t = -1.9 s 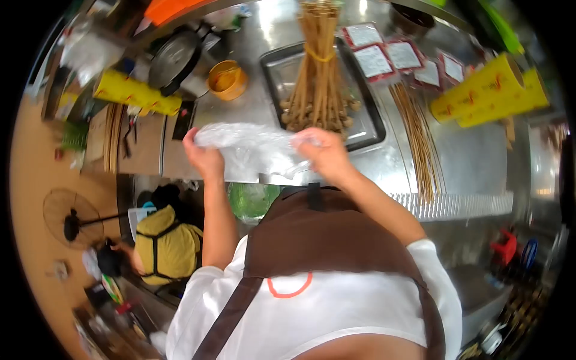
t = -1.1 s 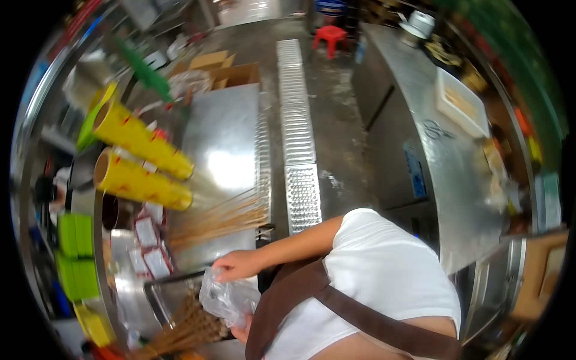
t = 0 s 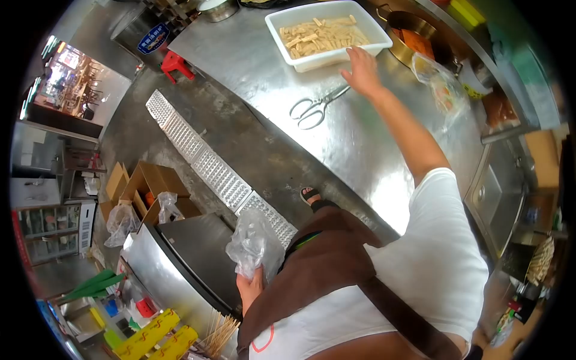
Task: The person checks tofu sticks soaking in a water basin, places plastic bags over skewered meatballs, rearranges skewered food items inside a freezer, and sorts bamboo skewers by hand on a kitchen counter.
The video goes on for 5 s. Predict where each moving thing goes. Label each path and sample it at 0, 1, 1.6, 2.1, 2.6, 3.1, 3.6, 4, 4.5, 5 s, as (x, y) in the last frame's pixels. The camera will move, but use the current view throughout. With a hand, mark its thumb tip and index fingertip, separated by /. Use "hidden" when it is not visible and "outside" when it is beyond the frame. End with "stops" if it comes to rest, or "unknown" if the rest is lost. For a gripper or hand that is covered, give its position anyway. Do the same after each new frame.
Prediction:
clear plastic bag: (253, 243) hidden (245, 155) (246, 158) (246, 161) (249, 160) (248, 167) stops
white plastic basin of tofu sticks: (327, 34) (335, 55) (333, 69) stops
right hand: (342, 68)/(350, 50) (361, 89)/(354, 84) (330, 75)/(342, 58) (323, 96)/(310, 85) (345, 65)/(354, 45) (327, 96)/(316, 78) (331, 56)/(332, 42) (309, 84)/(306, 61) (309, 90)/(303, 83) (308, 86)/(310, 82)

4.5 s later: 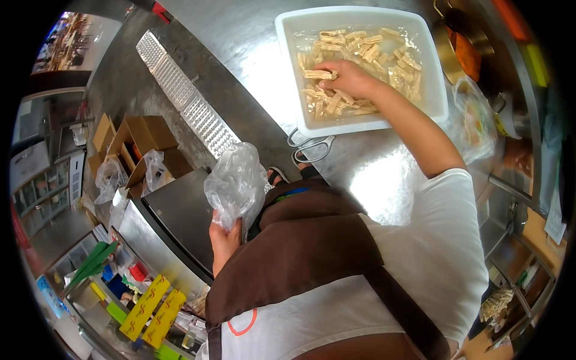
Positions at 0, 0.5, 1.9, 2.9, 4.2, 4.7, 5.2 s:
clear plastic bag: (237, 184) (237, 186) (238, 193) (238, 193) (239, 200) (238, 219) (236, 288)
left hand: (237, 217)/(231, 204) (239, 219)/(231, 206) (242, 226)/(235, 214) (242, 225)/(235, 212) (246, 231)/(238, 220) (244, 247)/(235, 238) (250, 298)/(241, 294)
right hand: (322, 87)/(316, 72) (321, 83)/(326, 76) (311, 60)/(314, 57) (341, 111)/(333, 66) (380, 21)/(368, 31) (345, 56)/(315, 56) (207, 255)/(194, 236)

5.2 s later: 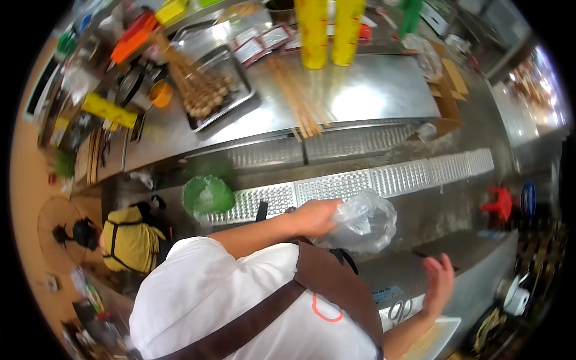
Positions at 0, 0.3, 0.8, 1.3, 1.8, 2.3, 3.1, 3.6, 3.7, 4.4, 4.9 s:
clear plastic bag: (362, 222) (294, 174) (227, 146) (219, 146) (180, 152) (151, 168) (162, 130) (170, 117) (168, 115) (173, 77) (149, 55)
bundle of meatball skewers: (193, 83) (193, 83) (193, 83) (193, 83) (193, 83) (196, 76) (240, 80) (247, 87) (248, 87) (205, 99) (191, 103)
left hand: (336, 224)/(341, 211) (271, 191)/(275, 178) (198, 161)/(193, 152) (185, 159)/(187, 157) (157, 162)/(156, 165) (133, 181)/(133, 180) (139, 141)/(140, 141) (141, 127)/(142, 127) (141, 124)/(139, 123) (149, 81)/(152, 79) (137, 65)/(137, 57)
right hand: (440, 270)/(446, 254) (342, 204)/(346, 198) (265, 131)/(263, 126) (252, 117)/(256, 100) (168, 77)/(151, 76) (200, 55)/(185, 61) (257, 89)/(258, 71) (264, 106)/(266, 81) (262, 105)/(264, 85) (217, 109)/(219, 89) (211, 109)/(209, 94)

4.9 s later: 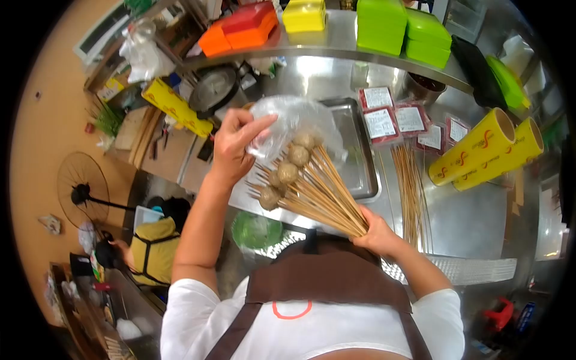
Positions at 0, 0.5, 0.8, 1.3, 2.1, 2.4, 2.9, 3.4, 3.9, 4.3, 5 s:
clear plastic bag: (295, 124) (285, 119) (283, 119) (263, 105) (261, 100) (248, 112) (223, 113) (210, 108) (226, 110) (218, 108) (249, 106)
bundle of meatball skewers: (311, 187) (316, 173) (316, 170) (307, 168) (324, 149) (309, 162) (306, 159) (302, 154) (296, 157) (288, 163) (306, 153)
left hand: (266, 130)/(271, 116) (272, 156)/(260, 132) (264, 161)/(254, 141) (208, 111)/(212, 108) (211, 122)/(202, 118) (192, 118)/(199, 112) (169, 129)/(169, 121) (159, 117)/(172, 119) (202, 127)/(194, 117) (195, 116)/(182, 118) (211, 132)/(204, 104)
right hand: (352, 240)/(349, 208) (347, 228)/(345, 199) (343, 224)/(346, 195) (335, 226)/(336, 195) (335, 220)/(337, 197) (326, 229)/(327, 205) (320, 221)/(326, 191) (320, 218)/(322, 189) (316, 217)/(317, 193) (314, 221)/(315, 191) (318, 214)/(318, 191)

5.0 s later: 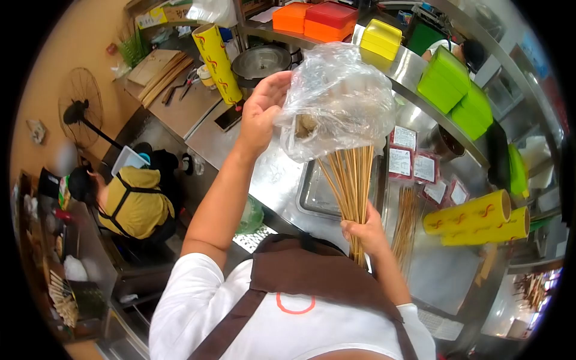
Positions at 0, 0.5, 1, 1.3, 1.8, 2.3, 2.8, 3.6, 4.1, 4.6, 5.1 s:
clear plastic bag: (337, 101) (342, 94) (319, 97) (338, 103) (363, 117) (327, 130) (340, 113) (309, 83) (355, 85) (335, 89) (313, 120)
bundle of meatball skewers: (345, 164) (354, 157) (343, 160) (358, 162) (365, 152) (345, 155) (344, 148) (296, 146) (325, 144) (317, 145) (305, 160)
left hand: (288, 106)/(290, 75) (281, 79)/(285, 73) (263, 75)/(268, 71) (291, 135)/(277, 101) (305, 192)/(308, 171) (252, 68)/(258, 58) (341, 196)/(302, 141) (309, 200)/(320, 181) (320, 203)/(331, 187) (320, 190)/(325, 177) (311, 184)/(316, 180)
right hand: (343, 224)/(348, 202) (351, 227)/(351, 216) (351, 236)/(347, 227) (351, 222)/(348, 213) (345, 213)/(358, 188) (341, 217)/(360, 192) (330, 208)/(353, 179) (352, 216)/(353, 197) (386, 42)/(377, 43) (375, 154)/(402, 134) (323, 179)/(328, 171)

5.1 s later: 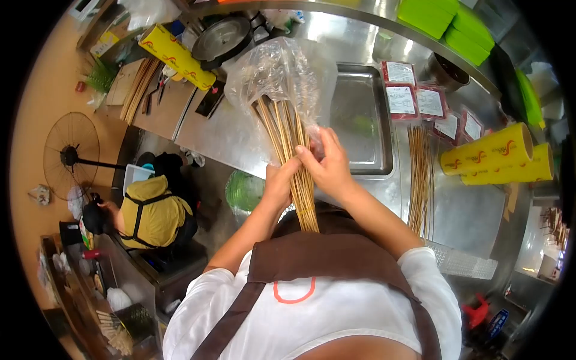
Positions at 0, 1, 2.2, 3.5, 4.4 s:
clear plastic bag: (279, 83) (244, 146) (256, 127) (245, 129) (251, 122)
bundle of meatball skewers: (284, 128) (260, 173) (268, 168) (259, 166) (267, 164)
left hand: (298, 154)/(303, 146) (261, 210)/(268, 212) (260, 170)/(267, 166) (225, 159)/(231, 163) (262, 149)/(260, 147)
right hand: (307, 146)/(312, 135) (299, 180)/(286, 178) (262, 169)/(264, 162) (246, 165)/(261, 161) (265, 133)/(270, 142)

